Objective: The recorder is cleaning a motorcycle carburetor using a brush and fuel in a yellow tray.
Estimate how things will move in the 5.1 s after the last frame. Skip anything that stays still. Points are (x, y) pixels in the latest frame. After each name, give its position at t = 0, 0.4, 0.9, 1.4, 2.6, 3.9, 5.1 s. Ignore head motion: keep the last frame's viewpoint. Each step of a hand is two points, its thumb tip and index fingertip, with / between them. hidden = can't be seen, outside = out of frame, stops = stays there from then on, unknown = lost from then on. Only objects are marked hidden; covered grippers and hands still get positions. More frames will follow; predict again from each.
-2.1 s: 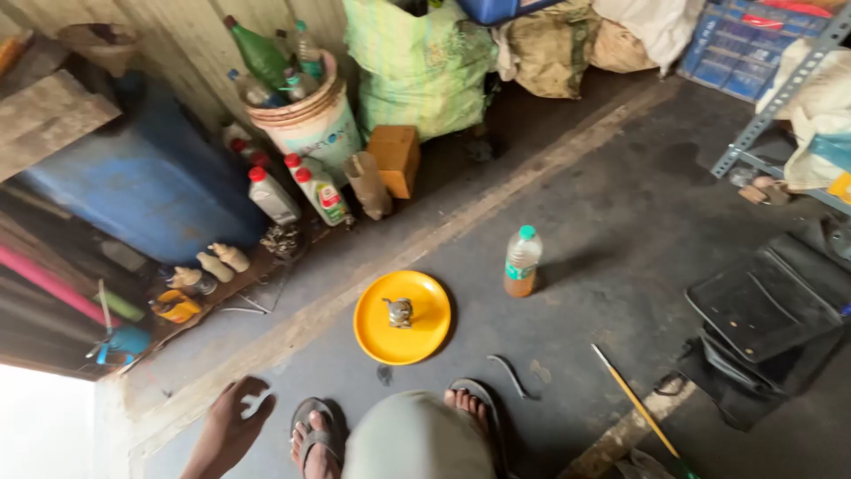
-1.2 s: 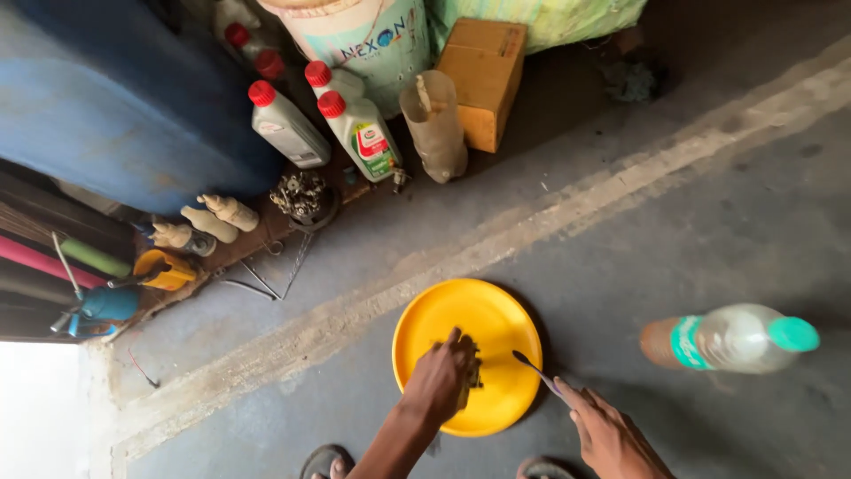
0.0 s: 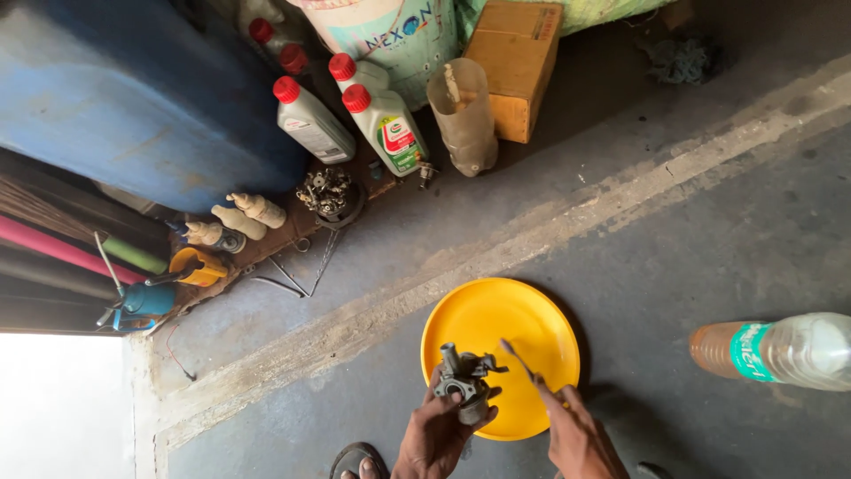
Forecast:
metal carburetor: (465, 382) (463, 364) (474, 362) (441, 377) (459, 375) (452, 377) (449, 366)
purple toothbrush: (532, 375) (528, 386) (494, 396) (525, 365) (521, 362) (516, 364) (508, 390)
left hand: (454, 386)/(462, 362) (434, 342)/(475, 352) (439, 346)/(476, 352) (425, 358)/(447, 355) (440, 363)/(452, 347) (496, 393)/(447, 352) (430, 358)/(443, 359)
right hand: (559, 426)/(541, 374) (565, 443)/(550, 400) (515, 441)/(504, 405) (551, 428)/(532, 369) (537, 423)/(524, 362) (545, 436)/(520, 368) (545, 446)/(516, 398)

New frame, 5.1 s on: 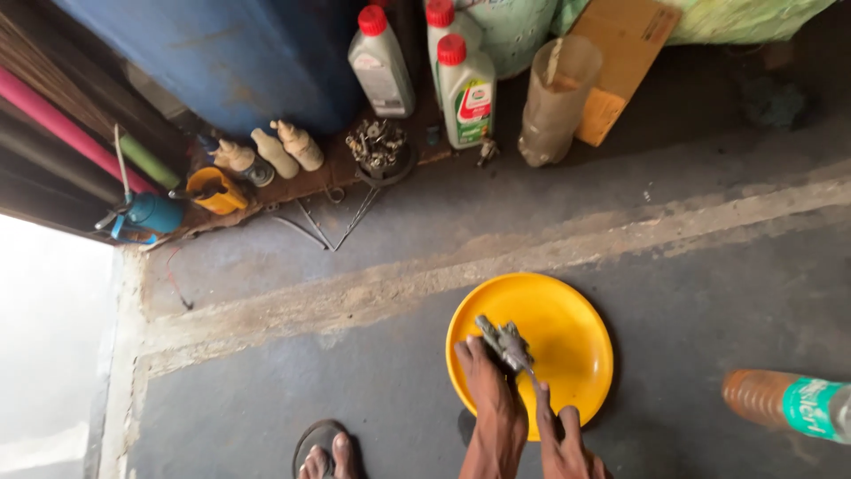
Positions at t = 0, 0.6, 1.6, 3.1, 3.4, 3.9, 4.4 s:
metal carburetor: (504, 346) (492, 345) (494, 354) (514, 369) (507, 363) (486, 363) (502, 357)
purple toothbrush: (535, 381) (565, 365) (532, 393) (538, 390) (530, 401) (547, 366) (534, 351)
left hand: (470, 334)/(483, 337) (469, 338)/(474, 333) (503, 377)/(490, 330) (525, 397)/(504, 337) (530, 390)/(488, 329) (443, 330)/(465, 336) (468, 350)/(489, 339)
right hand: (562, 442)/(541, 390) (575, 415)/(565, 354) (570, 430)/(547, 389) (585, 466)/(540, 387) (584, 467)/(550, 405) (571, 402)/(557, 360) (534, 383)/(540, 378)

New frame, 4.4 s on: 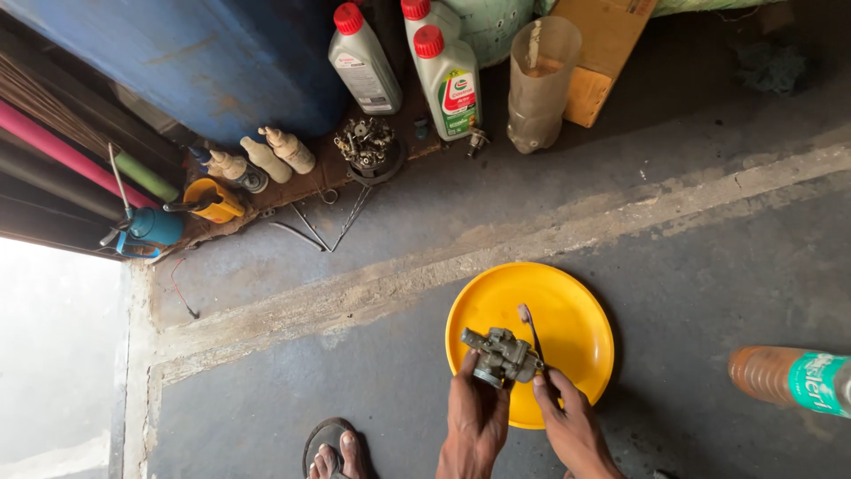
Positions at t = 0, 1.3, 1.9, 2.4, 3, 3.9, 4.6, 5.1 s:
metal carburetor: (503, 357) (480, 363) (478, 339) (476, 353) (469, 341) (470, 341) (467, 337) (479, 340)
purple toothbrush: (537, 349) (543, 345) (526, 386) (521, 382) (548, 371) (515, 377) (528, 384) (524, 381)
left hand: (468, 351)/(489, 339) (449, 348)/(484, 344) (453, 325)/(469, 322) (461, 318)/(470, 329) (454, 310)/(468, 320) (471, 324)/(466, 319) (448, 311)/(472, 318) (462, 318)/(473, 322)
right hand: (538, 380)/(545, 375) (560, 392)/(560, 350) (559, 433)/(542, 389) (566, 438)/(531, 381) (580, 418)/(557, 371) (549, 429)/(524, 373) (545, 419)/(538, 380) (544, 429)/(538, 381)

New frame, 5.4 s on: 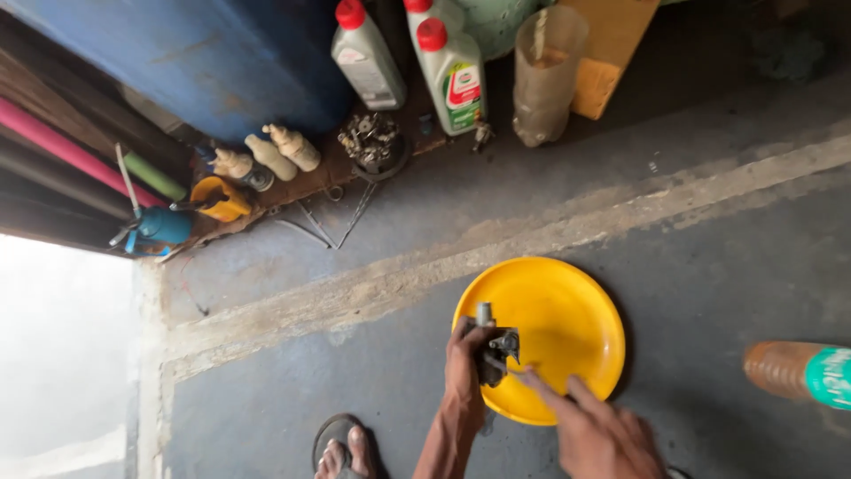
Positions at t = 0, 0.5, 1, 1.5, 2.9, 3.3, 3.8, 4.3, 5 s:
metal carburetor: (495, 350) (489, 355) (489, 350) (502, 360) (518, 361) (496, 366) (495, 349) (497, 361) (492, 357)
purple toothbrush: (524, 377) (515, 379) (545, 362) (544, 385) (540, 367) (562, 363) (538, 381) (551, 348) (552, 370)
left hand: (478, 321)/(483, 321) (450, 316)/(483, 342) (513, 371)/(485, 327) (526, 395)/(512, 351) (552, 386)/(521, 344) (512, 391)/(493, 342) (523, 363)/(492, 328) (520, 371)/(477, 331) (496, 369)/(501, 327)
right hand: (574, 431)/(538, 374) (570, 428)/(538, 377) (582, 399)/(564, 357) (591, 446)/(568, 389) (584, 413)/(554, 363) (589, 401)/(566, 357) (572, 424)/(545, 376) (580, 402)/(556, 346) (598, 411)/(585, 379)

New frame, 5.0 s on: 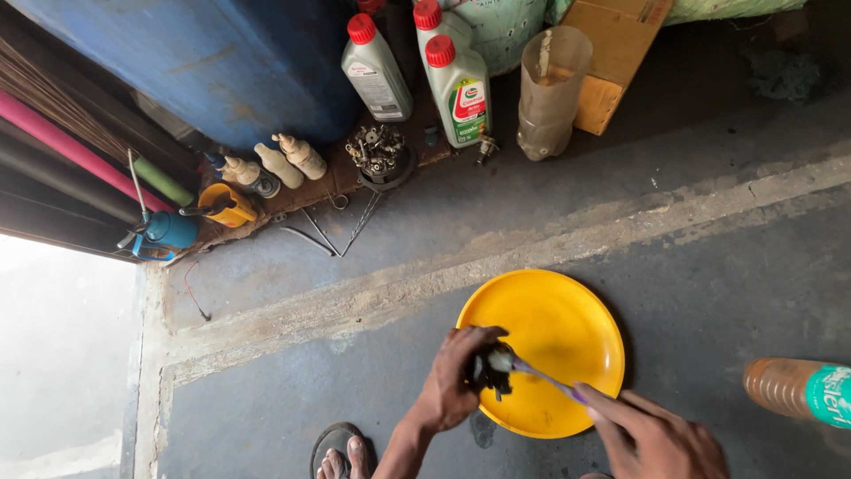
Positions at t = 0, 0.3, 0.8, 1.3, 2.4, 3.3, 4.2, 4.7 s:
metal carburetor: (492, 366) (504, 373) (487, 372) (479, 356) (505, 356) (500, 347) (513, 350) (511, 349)
purple toothbrush: (552, 381) (559, 398) (585, 377) (543, 382) (540, 417) (523, 392) (545, 401) (543, 402)
left hand: (496, 378)/(502, 336) (498, 388)/(514, 339) (495, 397)/(487, 343) (457, 344)/(496, 345) (481, 337)/(505, 338) (486, 324)/(500, 325) stops
right hand: (597, 422)/(585, 390) (598, 464)/(579, 399) (609, 405)/(598, 378) (573, 419)/(563, 391) (588, 457)/(560, 422) (563, 442)/(540, 400) (584, 452)/(557, 408) (591, 440)/(555, 409)

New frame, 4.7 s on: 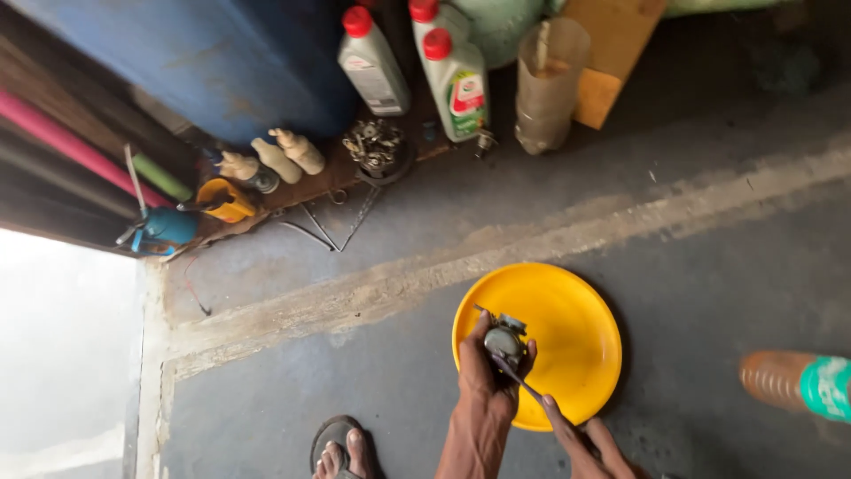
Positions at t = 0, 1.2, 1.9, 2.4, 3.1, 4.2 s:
metal carburetor: (503, 342) (465, 336) (491, 341) (479, 327) (490, 341) (491, 342)
purple toothbrush: (535, 394) (522, 391) (534, 366) (551, 378) (530, 388) (531, 393)
left hand: (484, 315)/(503, 320) (445, 324)/(473, 319) (468, 331)/(502, 325) (455, 312)/(492, 314) (460, 334)/(512, 328) (459, 328)/(506, 328)
right hand: (582, 430)/(546, 400) (553, 430)/(538, 395) (558, 416)/(546, 376) (566, 418)/(559, 384) (542, 433)/(538, 396) (546, 430)/(529, 380)

